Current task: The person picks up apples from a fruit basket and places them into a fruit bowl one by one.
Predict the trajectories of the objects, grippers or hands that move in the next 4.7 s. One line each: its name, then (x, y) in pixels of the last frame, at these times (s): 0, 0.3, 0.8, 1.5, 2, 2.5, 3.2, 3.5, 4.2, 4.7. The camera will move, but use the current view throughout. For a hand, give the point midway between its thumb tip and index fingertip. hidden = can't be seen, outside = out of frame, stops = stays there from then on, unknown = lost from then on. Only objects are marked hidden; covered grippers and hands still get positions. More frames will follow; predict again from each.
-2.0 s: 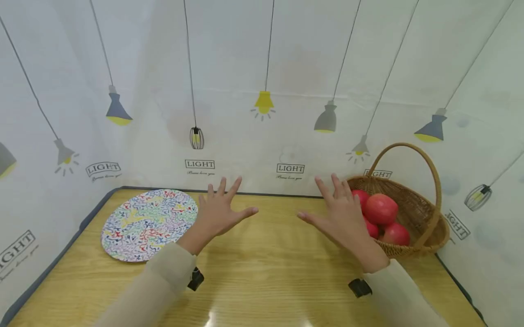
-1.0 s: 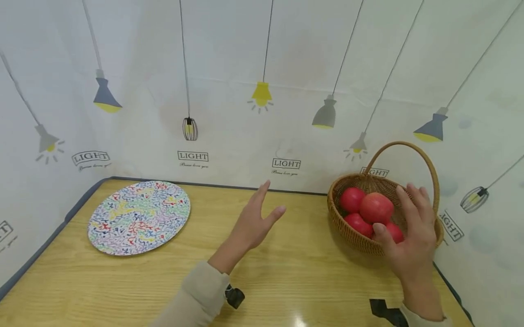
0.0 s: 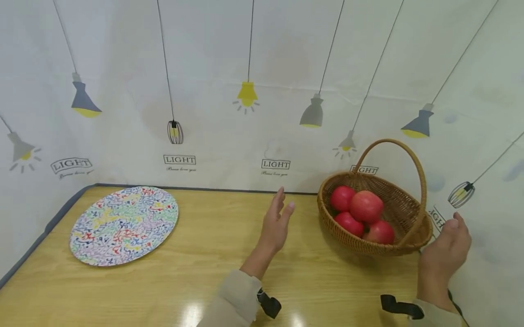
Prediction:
wicker basket with handle: (375, 210) (375, 210) (375, 210) (379, 211) (376, 211) (367, 211) (350, 210) (339, 209) (319, 205) (303, 203)
red-yellow apple: (366, 206) (366, 206) (366, 206) (368, 207) (366, 208) (357, 207) (341, 206) (333, 205) (315, 201) (300, 199)
red apple: (343, 198) (343, 198) (343, 198) (346, 198) (343, 199) (335, 199) (320, 198) (311, 197) (294, 194) (281, 192)
red apple: (348, 224) (348, 224) (348, 224) (350, 225) (347, 226) (338, 225) (323, 226) (315, 225) (296, 221) (282, 219)
left hand: (289, 193) (298, 199) (314, 205) (324, 205) (321, 205) (313, 206) (298, 206) (289, 206) (272, 202) (257, 200)
right hand: (449, 214) (444, 219) (433, 226) (421, 220) (419, 221) unknown

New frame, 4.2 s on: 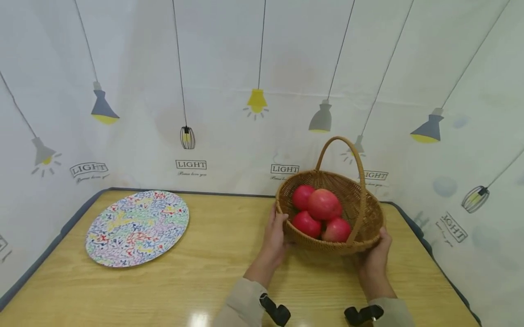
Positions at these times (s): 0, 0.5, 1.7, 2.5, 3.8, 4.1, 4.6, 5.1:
wicker basket with handle: (329, 207) (315, 205) (300, 203) (301, 203) (300, 203) (301, 203) (303, 203) (305, 202)
red-yellow apple: (324, 204) (310, 202) (294, 200) (293, 200) (295, 198) (294, 199) (291, 195) (260, 201)
red apple: (304, 197) (291, 195) (278, 195) stops
red apple: (306, 224) (292, 223) (277, 221) stops
left hand: (281, 205) (267, 203) (251, 201) (274, 185) (297, 185) (297, 186) (294, 181) (259, 186)
right hand: (374, 215) (360, 216) (346, 214) stops

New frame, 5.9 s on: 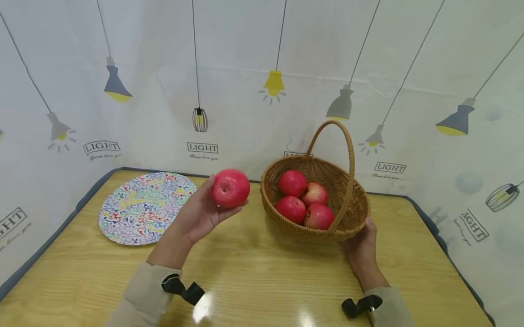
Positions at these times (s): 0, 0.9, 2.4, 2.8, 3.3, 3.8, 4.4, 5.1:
red-yellow apple: (230, 188) (202, 194) (185, 193) (186, 191) (183, 193) (178, 194) stops
left hand: (228, 173) (207, 179) (194, 183) (194, 184) (190, 186) stops

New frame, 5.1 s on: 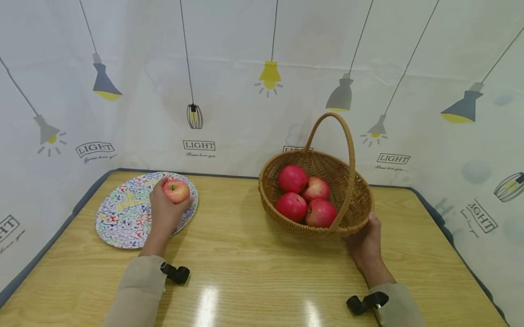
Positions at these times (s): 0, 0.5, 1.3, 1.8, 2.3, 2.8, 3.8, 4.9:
red apple: (292, 179) (292, 179) (292, 179) (292, 179) (292, 179) (294, 179) (294, 179) (282, 169)
left hand: (183, 187) (183, 178) (241, 166) (281, 161) (292, 167) (300, 168) (299, 173) (287, 172)

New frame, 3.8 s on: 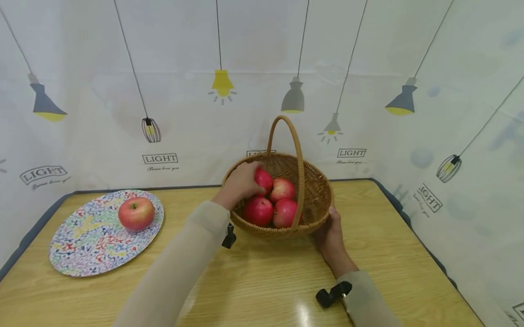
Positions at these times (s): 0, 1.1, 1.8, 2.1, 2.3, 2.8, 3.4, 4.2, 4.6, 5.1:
red apple: (260, 182) (240, 174) (191, 186) (162, 192) (139, 196) (94, 196) (104, 207) (106, 211) (105, 214) (106, 215)
left hand: (264, 176) (245, 176) (197, 186) (170, 192) (148, 195) (108, 197) (118, 204) (119, 209) (123, 213) (124, 215)

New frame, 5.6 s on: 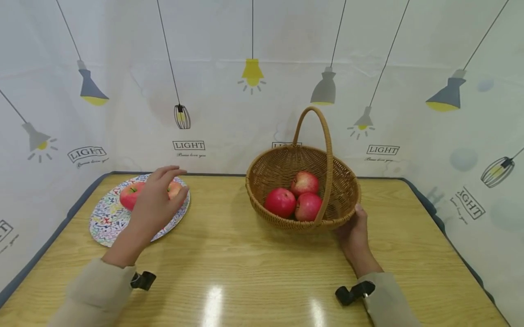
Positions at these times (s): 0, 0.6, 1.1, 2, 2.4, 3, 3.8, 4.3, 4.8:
red apple: (280, 203) (280, 203) (280, 203) (281, 205) (281, 205) (280, 204) (283, 181) (269, 172) (267, 176)
left hand: (190, 180) (258, 182) (285, 184) (290, 202) (290, 204) (289, 204) (288, 175) (268, 161) (266, 162)

